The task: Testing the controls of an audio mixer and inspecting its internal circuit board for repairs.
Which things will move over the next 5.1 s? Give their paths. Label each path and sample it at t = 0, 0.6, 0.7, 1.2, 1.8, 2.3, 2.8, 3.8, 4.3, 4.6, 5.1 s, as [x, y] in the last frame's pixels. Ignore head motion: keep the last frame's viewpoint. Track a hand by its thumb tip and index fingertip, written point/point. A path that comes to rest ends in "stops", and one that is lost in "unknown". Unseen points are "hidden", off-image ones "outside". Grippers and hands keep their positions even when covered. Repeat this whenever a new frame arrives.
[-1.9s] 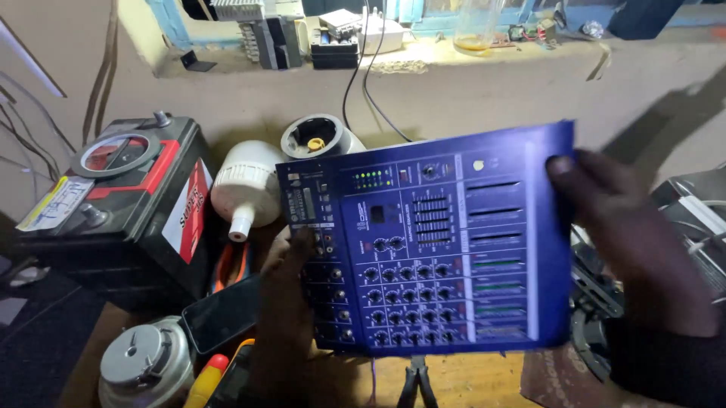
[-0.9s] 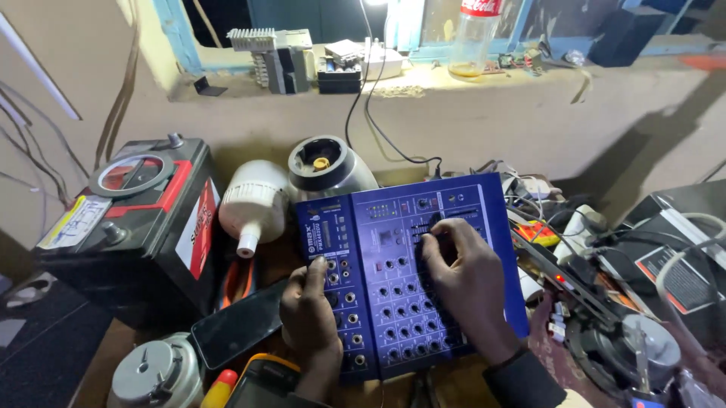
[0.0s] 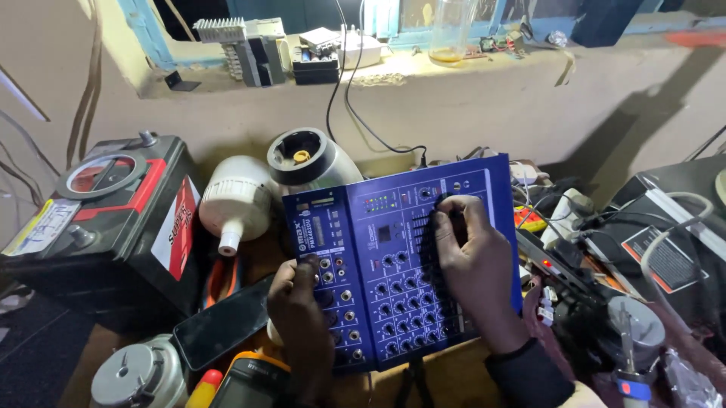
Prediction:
left hand: [308, 261]/[318, 276] [296, 258]/[311, 262] [296, 258]/[312, 262] [295, 258]/[313, 265] [295, 258]/[311, 261] [295, 258]/[311, 260] [294, 258]/[310, 259] [295, 257]/[312, 263] [297, 256]/[313, 290] stops
right hand: [443, 218]/[442, 213] [424, 236]/[425, 227] [425, 241]/[426, 230] [462, 213]/[459, 221] [496, 222]/[481, 210] [468, 234]/[442, 220] [469, 212]/[473, 210] [471, 221]/[474, 202] [466, 245]/[477, 196] [450, 252]/[476, 197] [463, 242]/[478, 195]

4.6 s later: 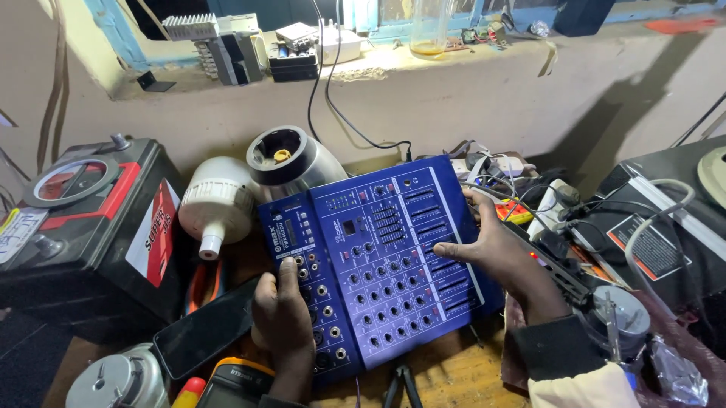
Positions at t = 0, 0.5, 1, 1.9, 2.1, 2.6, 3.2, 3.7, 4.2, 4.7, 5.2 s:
left hand: [283, 258]/[296, 293] [286, 259]/[299, 289] [312, 260]/[268, 253] [318, 264]/[269, 252] stops
right hand: [435, 248]/[461, 191] [447, 237]/[463, 189] [441, 222]/[462, 197] [412, 261]/[422, 236] [425, 261]/[419, 242] [414, 268]/[414, 248] [417, 283]/[412, 249] [422, 304]/[406, 249] [436, 326]/[406, 258] [422, 301]/[405, 267] [432, 272]/[412, 262]

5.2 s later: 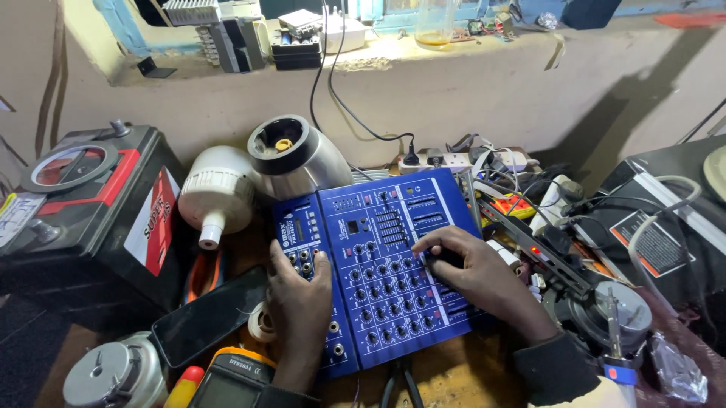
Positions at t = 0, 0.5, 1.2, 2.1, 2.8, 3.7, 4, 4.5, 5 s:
right hand: [434, 264]/[414, 254] [430, 258]/[420, 250] [417, 253]/[418, 250] [404, 267]/[405, 269] [406, 269]/[407, 267] [394, 274]/[390, 270] [390, 271]/[394, 270] [382, 276]/[385, 272] [369, 260]/[368, 246]

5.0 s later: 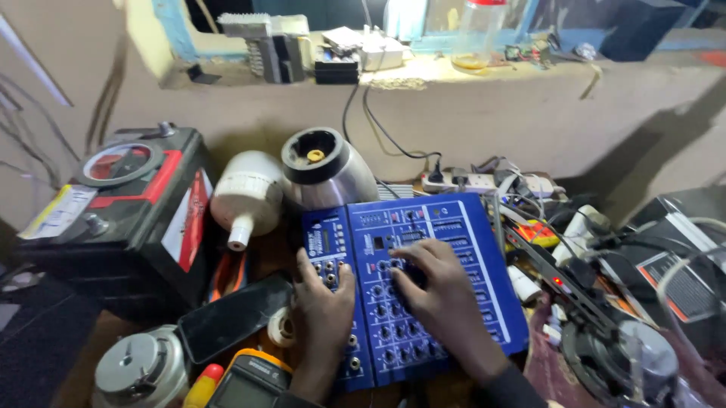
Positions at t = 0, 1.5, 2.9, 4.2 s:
right hand: [391, 274]/[390, 259] [386, 272]/[376, 264] [376, 298]/[372, 291] [389, 301]/[394, 296]

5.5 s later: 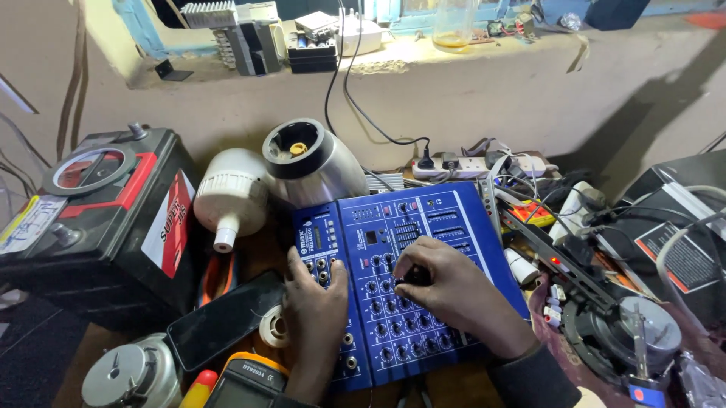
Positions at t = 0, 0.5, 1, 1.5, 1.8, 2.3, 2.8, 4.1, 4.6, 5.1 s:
right hand: [396, 292]/[399, 284] [403, 290]/[397, 287] [409, 289]/[419, 284] [422, 285]/[410, 289] [418, 289]/[406, 288] [425, 289]/[412, 289] [427, 270]/[430, 277] [428, 288]/[425, 290] [397, 292]/[401, 284] [395, 291]/[402, 292]

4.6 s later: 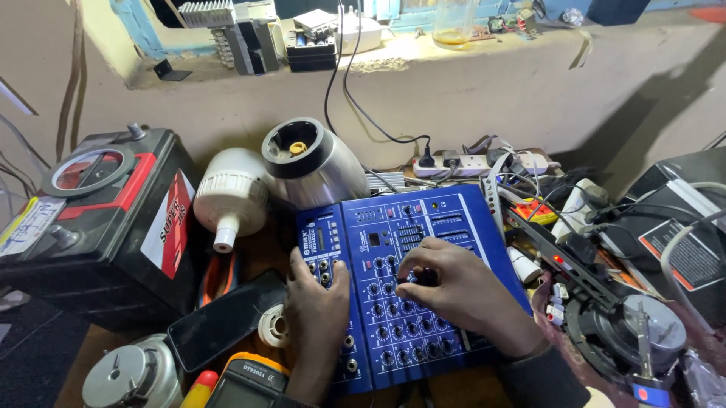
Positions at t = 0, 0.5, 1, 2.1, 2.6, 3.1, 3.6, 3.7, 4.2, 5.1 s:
blue audio mixer: [404, 283] [405, 285] [403, 285] [409, 297] stops
left hand: [338, 262]/[293, 248] [339, 262]/[292, 247] [357, 268]/[348, 243] [377, 275]/[377, 263] [379, 273]/[377, 271] stops
right hand: [396, 290]/[401, 282] [395, 289]/[402, 290] [414, 250]/[413, 252] [384, 273]/[383, 270] [383, 272]/[385, 272] [381, 273]/[381, 270] [384, 273]/[389, 271] [388, 271]/[388, 270] [388, 272]/[385, 268] [557, 365]/[540, 325]

